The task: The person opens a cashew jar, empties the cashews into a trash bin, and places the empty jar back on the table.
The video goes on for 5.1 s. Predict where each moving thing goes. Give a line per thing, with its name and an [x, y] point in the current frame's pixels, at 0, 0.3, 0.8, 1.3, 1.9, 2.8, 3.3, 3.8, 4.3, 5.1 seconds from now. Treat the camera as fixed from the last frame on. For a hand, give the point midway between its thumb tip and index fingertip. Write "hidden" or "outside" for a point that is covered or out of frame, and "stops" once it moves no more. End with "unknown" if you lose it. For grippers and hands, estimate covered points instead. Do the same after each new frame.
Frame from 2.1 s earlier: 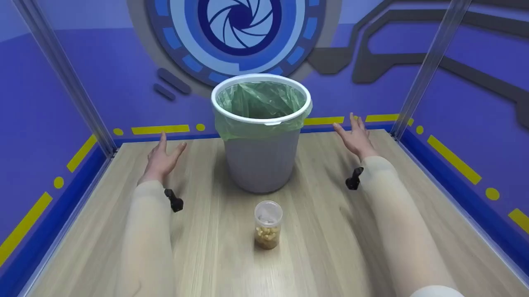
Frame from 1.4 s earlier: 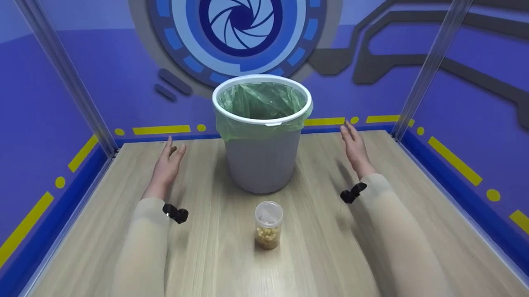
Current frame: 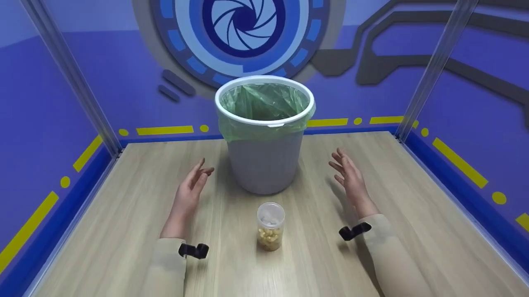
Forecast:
clear plastic cashew jar: [269, 231] [269, 231] [269, 231] [269, 231] [269, 231] [269, 232] [267, 229] [262, 217] [263, 215] [261, 222]
clear plastic jar lid: [271, 214] [271, 214] [271, 214] [271, 214] [271, 214] [270, 213] [271, 210] [274, 201] [276, 202] [275, 207]
left hand: [209, 170] [221, 174] [242, 184] [258, 195] [271, 215] [275, 228] [275, 222] [273, 214] [274, 214] [275, 221]
right hand: [343, 156] [338, 159] [324, 162] [312, 167] [294, 180] [274, 216] [274, 214] [275, 205] [274, 205] [273, 213]

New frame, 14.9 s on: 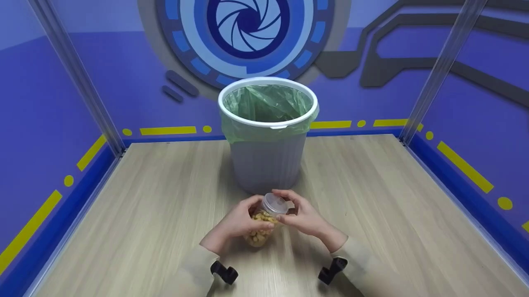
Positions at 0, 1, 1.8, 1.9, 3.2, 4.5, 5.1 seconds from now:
clear plastic jar lid: [276, 203] [276, 203] [277, 202] [277, 202] [289, 191] [324, 175] [333, 178]
right hand: [277, 208] [276, 207] [278, 206] [278, 206] [290, 195] [326, 179] [334, 181]

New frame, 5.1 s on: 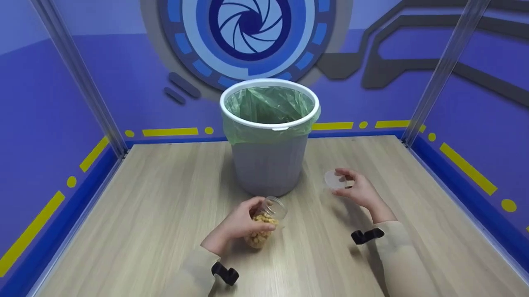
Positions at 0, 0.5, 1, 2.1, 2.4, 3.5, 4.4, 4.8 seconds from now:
clear plastic cashew jar: [265, 223] [266, 222] [266, 223] [266, 223] [266, 223] [264, 221] [255, 209] [249, 195]
clear plastic jar lid: [335, 179] [335, 192] stops
left hand: [275, 218] [275, 218] [275, 218] [275, 218] [276, 219] [274, 217] [266, 205] [259, 191]
right hand: [336, 183] [338, 191] [337, 196] [337, 197] [338, 197] [339, 193] [343, 176] [340, 161]

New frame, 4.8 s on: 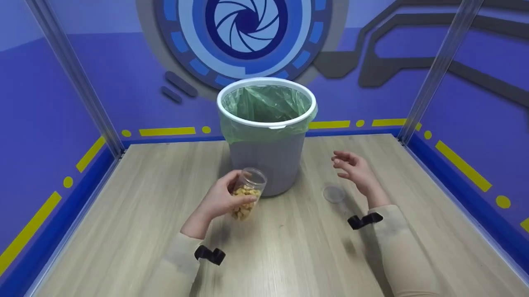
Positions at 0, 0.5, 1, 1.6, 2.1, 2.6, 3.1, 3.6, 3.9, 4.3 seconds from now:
clear plastic cashew jar: [246, 194] [232, 174] [223, 150] [218, 121] [218, 107] [209, 92] [212, 90] [213, 89] [215, 87] [217, 84]
left hand: [257, 189] [243, 166] [234, 141] [231, 116] [234, 105] [224, 93] [230, 92] stops
right hand: [337, 159] [335, 130] [322, 108] [315, 103] stops

